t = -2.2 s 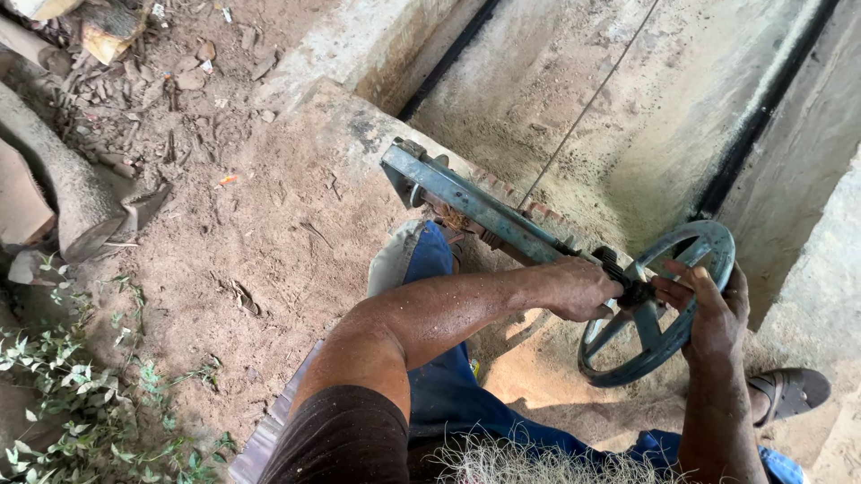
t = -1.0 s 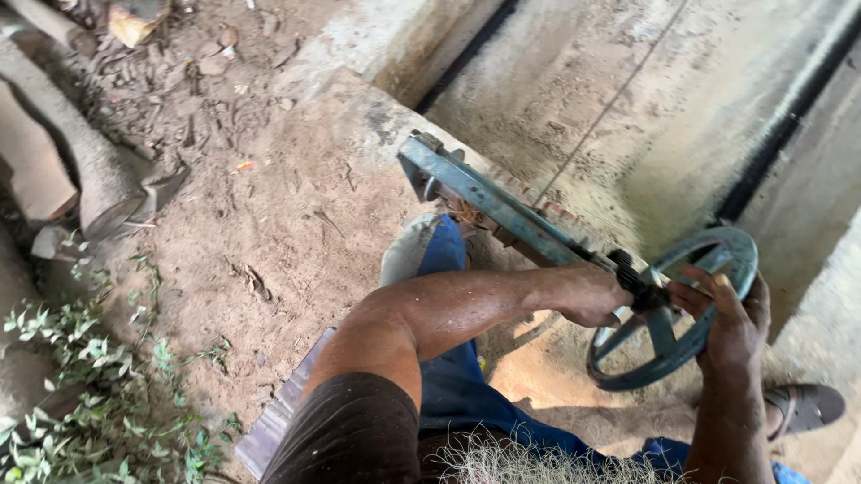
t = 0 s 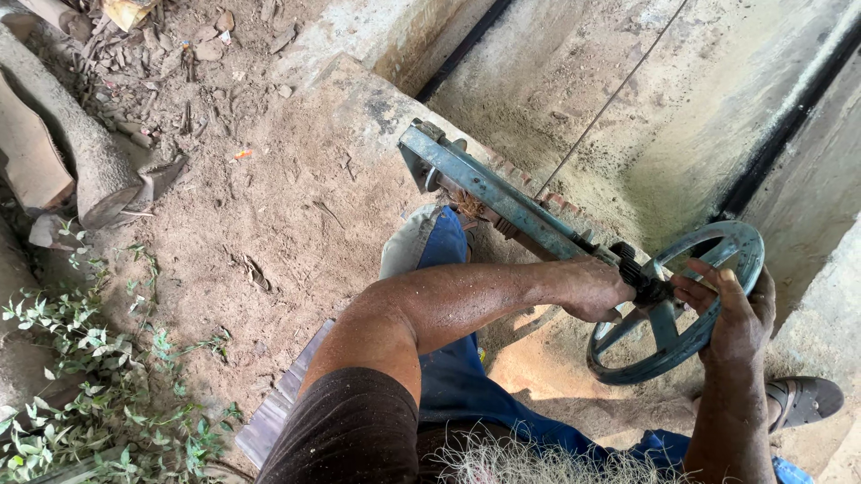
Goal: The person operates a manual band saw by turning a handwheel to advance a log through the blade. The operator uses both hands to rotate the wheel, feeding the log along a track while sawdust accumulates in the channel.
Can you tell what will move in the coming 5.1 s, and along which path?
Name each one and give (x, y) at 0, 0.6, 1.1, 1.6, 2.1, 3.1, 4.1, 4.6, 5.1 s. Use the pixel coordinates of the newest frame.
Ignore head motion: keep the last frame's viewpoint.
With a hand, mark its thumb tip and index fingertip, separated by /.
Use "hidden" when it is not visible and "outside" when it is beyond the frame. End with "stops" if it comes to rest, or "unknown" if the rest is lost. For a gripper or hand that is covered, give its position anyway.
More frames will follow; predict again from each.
blue metal handwheel: (675, 301) (675, 303) (675, 303) (677, 308) (693, 309) (701, 303) (688, 299) (681, 295) (687, 301)
left hand: (616, 326)/(615, 301) (615, 326)/(615, 302) (613, 329)/(614, 305) (610, 330)/(607, 308) (634, 338)/(632, 312) (655, 272)/(654, 258) (618, 293)/(614, 295) (713, 322)/(683, 310) (615, 364)/(613, 361)
right hand: (729, 274)/(743, 250) (729, 277)/(745, 252) (728, 280)/(747, 255) (726, 281)/(742, 260) (755, 277)/(760, 256) (665, 336)/(672, 335) (674, 301)/(655, 310) (663, 345)/(644, 350) (695, 285)/(697, 288)

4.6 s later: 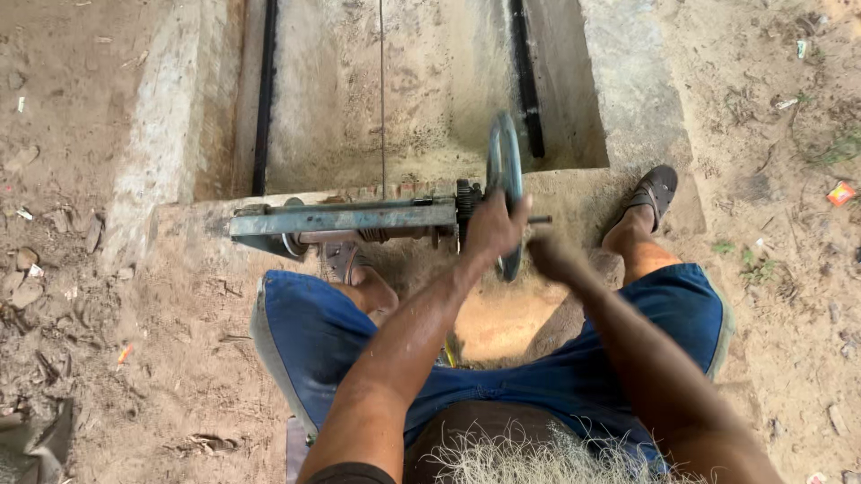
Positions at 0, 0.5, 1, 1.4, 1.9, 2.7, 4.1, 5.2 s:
left hand: (531, 196)/(517, 203) (512, 273)/(513, 272) (529, 137)/(510, 137) (528, 188)/(511, 181) (527, 261)/(516, 250) (499, 196)/(502, 198) (510, 284)/(506, 249) (538, 167)/(514, 162)
right hand: (523, 235)/(520, 248) (497, 183)/(506, 184) (494, 250)/(496, 248) (526, 195)/(527, 189) (495, 152)/(515, 129) (513, 280)/(528, 232) (502, 170)/(522, 172) (497, 258)/(499, 225)

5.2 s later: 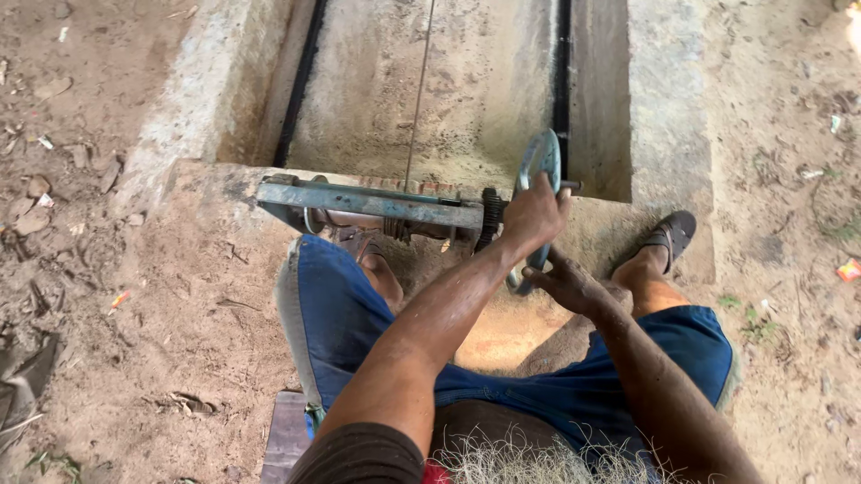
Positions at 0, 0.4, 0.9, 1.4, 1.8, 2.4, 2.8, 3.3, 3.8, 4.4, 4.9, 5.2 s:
left hand: (570, 189)/(546, 181) (561, 236)/(533, 201) (546, 287)/(536, 272) (508, 229)/(507, 223) (575, 153)/(546, 157) (556, 259)/(544, 241) (544, 295)/(535, 275) (510, 298)/(512, 284) (558, 164)/(538, 164) (570, 189)/(543, 192) (570, 196)/(544, 194) (566, 219)/(545, 212)
right hand: (516, 271)/(521, 239) (566, 214)/(551, 217) (535, 164)/(541, 165) (519, 221)/(520, 233) (493, 283)/(499, 275) (571, 179)/(571, 186) (531, 187)/(528, 202) (523, 213)/(523, 228) (507, 267)/(514, 252) (521, 299)/(507, 281) (568, 212)/(563, 208) (561, 165)/(565, 167)

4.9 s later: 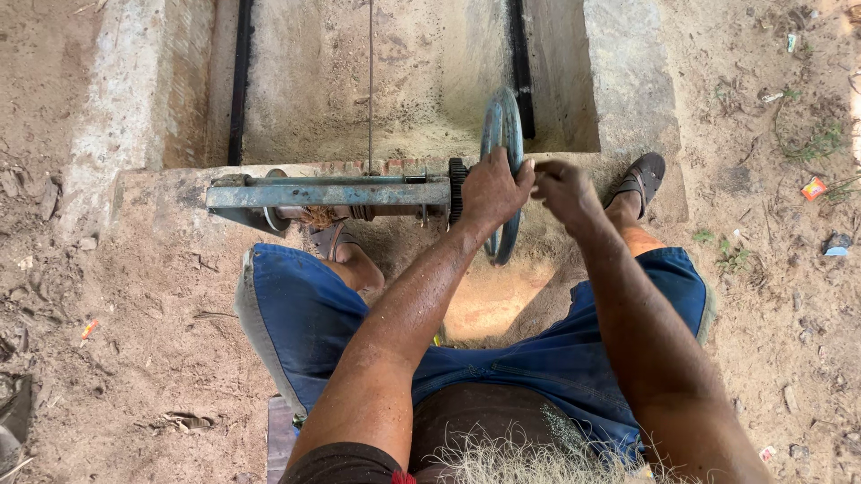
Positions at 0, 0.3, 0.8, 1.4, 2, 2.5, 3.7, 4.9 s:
left hand: (533, 156)/(508, 157) (531, 181)/(510, 176) (531, 216)/(509, 193) (488, 214)/(492, 210) (534, 114)/(506, 125) (533, 154)/(510, 150) (499, 202)/(500, 187) (525, 228)/(509, 199)
right hand: (533, 173)/(528, 169) (520, 126)/(525, 127) (477, 115)/(515, 109) (492, 170)/(504, 162) (476, 209)/(479, 226) (490, 265)/(488, 248) (526, 210)/(541, 188) (521, 113)/(513, 120)

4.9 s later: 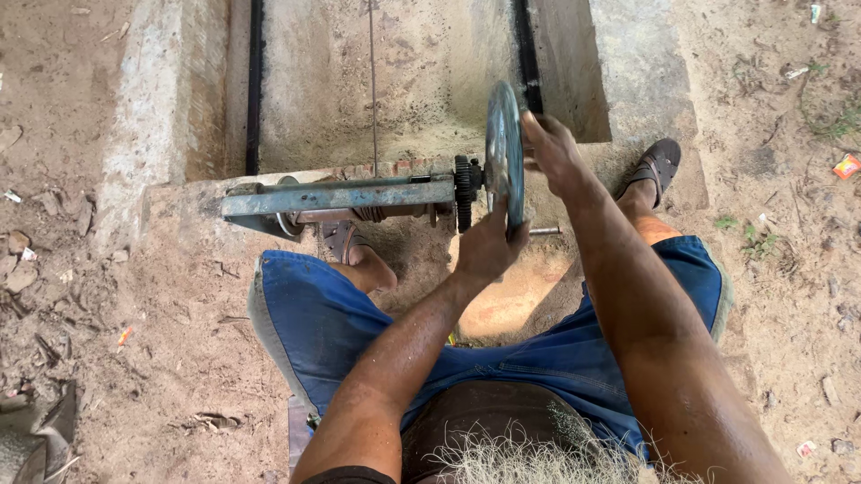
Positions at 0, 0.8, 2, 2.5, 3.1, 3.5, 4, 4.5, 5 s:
left hand: (533, 222)/(517, 194) (493, 228)/(493, 219) (535, 189)/(513, 180) (536, 237)/(516, 220) (501, 213)/(497, 205) (547, 95)/(510, 91) (558, 140)/(519, 138) (553, 193)/(531, 180) (551, 227)/(528, 219)
right hand: (523, 107)/(517, 114) (492, 182)/(500, 176) (522, 179)/(518, 176) (499, 120)/(506, 129) (505, 181)/(497, 182) (506, 193)/(518, 182) (526, 227)/(527, 209) (525, 105)/(557, 86) (507, 125)/(518, 133)

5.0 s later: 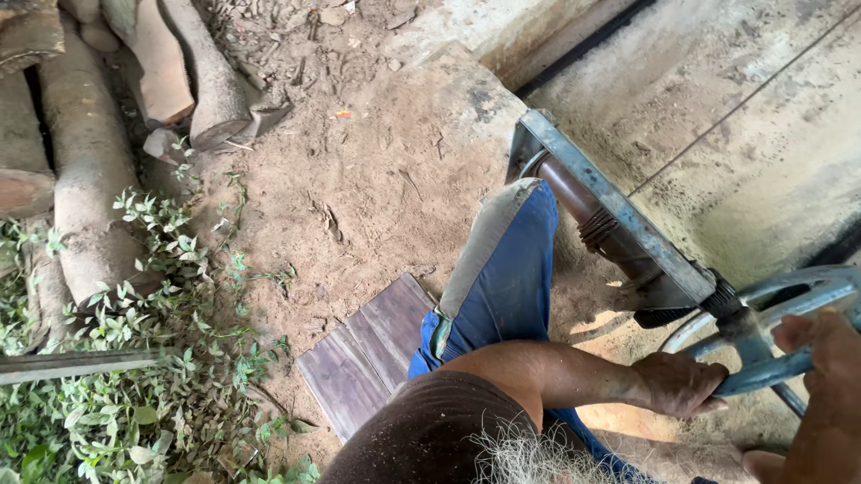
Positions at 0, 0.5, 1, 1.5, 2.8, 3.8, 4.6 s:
blue metal handwheel: (764, 331) (773, 330) (774, 329) (775, 330) (768, 334) (777, 343) (775, 339)
left hand: (749, 425)/(729, 394) (678, 386)/(688, 377) outside (847, 396)/(807, 360) (715, 348)/(721, 343) (851, 368)/(818, 349) (719, 417)/(719, 384)
right hand: (815, 319)/(804, 331) (759, 355)/(780, 356) (684, 369)/(687, 368) (749, 386)/(746, 383) (752, 355)/(795, 352) (780, 395)/(792, 376) (818, 319)/(801, 323)

